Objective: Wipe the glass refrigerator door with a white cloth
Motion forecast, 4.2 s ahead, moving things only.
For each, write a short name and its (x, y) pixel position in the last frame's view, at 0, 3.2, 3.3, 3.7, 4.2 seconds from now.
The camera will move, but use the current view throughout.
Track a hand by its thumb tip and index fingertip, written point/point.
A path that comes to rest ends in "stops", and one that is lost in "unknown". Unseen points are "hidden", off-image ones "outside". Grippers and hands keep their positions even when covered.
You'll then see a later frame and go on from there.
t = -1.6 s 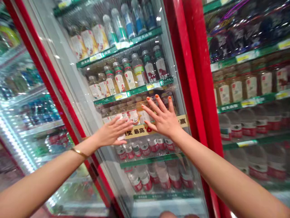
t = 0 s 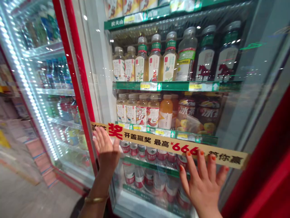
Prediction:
white cloth: (109, 143) (146, 128) (129, 95) (156, 81) (182, 35)
left hand: (120, 141)/(103, 130) (160, 143)/(164, 116) (153, 115)/(146, 85) (173, 111)/(181, 73) (207, 83)/(219, 24)

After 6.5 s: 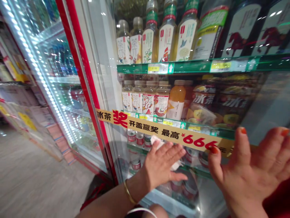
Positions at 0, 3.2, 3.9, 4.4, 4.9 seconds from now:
white cloth: (166, 153) (126, 138) (151, 163) (153, 152) (156, 161)
left hand: (180, 169)/(173, 141) (149, 151)/(137, 133) (161, 173)/(152, 150) (169, 172)/(162, 145) (173, 175)/(162, 151)
right hand: (208, 148)/(242, 131) (202, 162)/(221, 151) (202, 163)/(221, 152) (202, 163)/(215, 144) (202, 164)/(215, 146)

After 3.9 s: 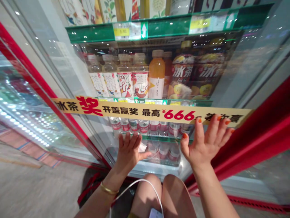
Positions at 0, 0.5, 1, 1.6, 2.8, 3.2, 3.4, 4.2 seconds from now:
white cloth: (138, 146) (139, 135) (143, 143) (105, 132) (142, 173) (153, 156) (163, 157) (154, 172)
left hand: (149, 151)/(137, 134) (156, 149)/(148, 127) (159, 151)/(148, 132) (120, 133)/(103, 119) (131, 158)/(146, 128) (147, 160)/(151, 163) (153, 174)/(155, 177) (148, 166)/(142, 153)
right hand: (183, 135)/(198, 121) (183, 134)/(193, 116) (183, 135)/(193, 117) (181, 136)/(194, 124) (151, 168)/(157, 137) (166, 162)/(169, 148) (158, 169)/(156, 156) (167, 174)/(155, 163)

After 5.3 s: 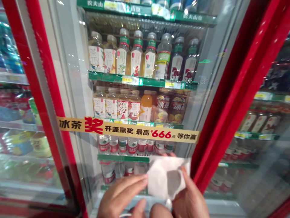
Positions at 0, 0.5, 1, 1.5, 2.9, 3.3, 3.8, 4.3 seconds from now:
white cloth: (167, 176) (172, 139) (168, 137) (167, 123) (167, 101) (172, 101) (189, 36) (198, 26)
left hand: (139, 195)/(146, 180) (121, 134)/(118, 122) (122, 135)/(119, 123) (110, 126)/(107, 112) (106, 119)/(101, 101) (112, 97)/(103, 70) (104, 59)/(99, 21) (105, 62)/(95, 24)
right hand: (183, 169)/(168, 160) (164, 153)/(173, 128) (162, 145)/(164, 125) (153, 136)/(153, 115) (155, 112)/(157, 87) (157, 112)/(163, 86) (162, 51)/(180, 19) (167, 38)/(187, 5)

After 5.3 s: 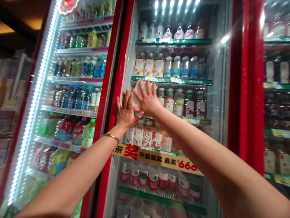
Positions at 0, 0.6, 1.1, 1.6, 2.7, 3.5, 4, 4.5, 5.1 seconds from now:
white cloth: (142, 94) (155, 119) (193, 126) (216, 168) (177, 165) (196, 163) (183, 163) (172, 170) (187, 145)
left hand: (144, 112)/(131, 92) (141, 112)/(139, 95) (145, 115)/(147, 100) (144, 157)/(146, 143) (140, 160)/(141, 147) (141, 160)/(140, 147) stops
right hand: (134, 105)/(134, 88) (148, 131)/(147, 112) (178, 133)/(183, 113) (195, 168)/(209, 153) (165, 170)/(175, 155) (179, 159)/(200, 150) (166, 166)/(172, 151) (156, 179)/(156, 162) (165, 149)/(168, 134)

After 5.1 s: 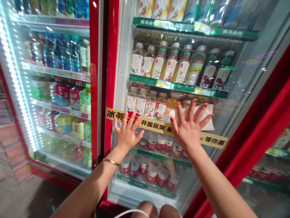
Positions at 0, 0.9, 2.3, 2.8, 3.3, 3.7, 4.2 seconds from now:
white cloth: (194, 117) (208, 149) (204, 151) (206, 155) (201, 162) (205, 162) (212, 150)
left hand: (142, 130)/(139, 117) (139, 130)/(135, 116) (137, 130)/(134, 116) (137, 129)/(135, 117) (137, 129)/(134, 116) (136, 129)/(134, 116) (155, 131)/(159, 118)
right hand: (167, 120)/(174, 105) (182, 142)/(197, 133) (186, 146)/(200, 138) (189, 151)/(206, 144) (185, 155)/(198, 149) (190, 152)/(209, 147) (195, 142)/(222, 139)

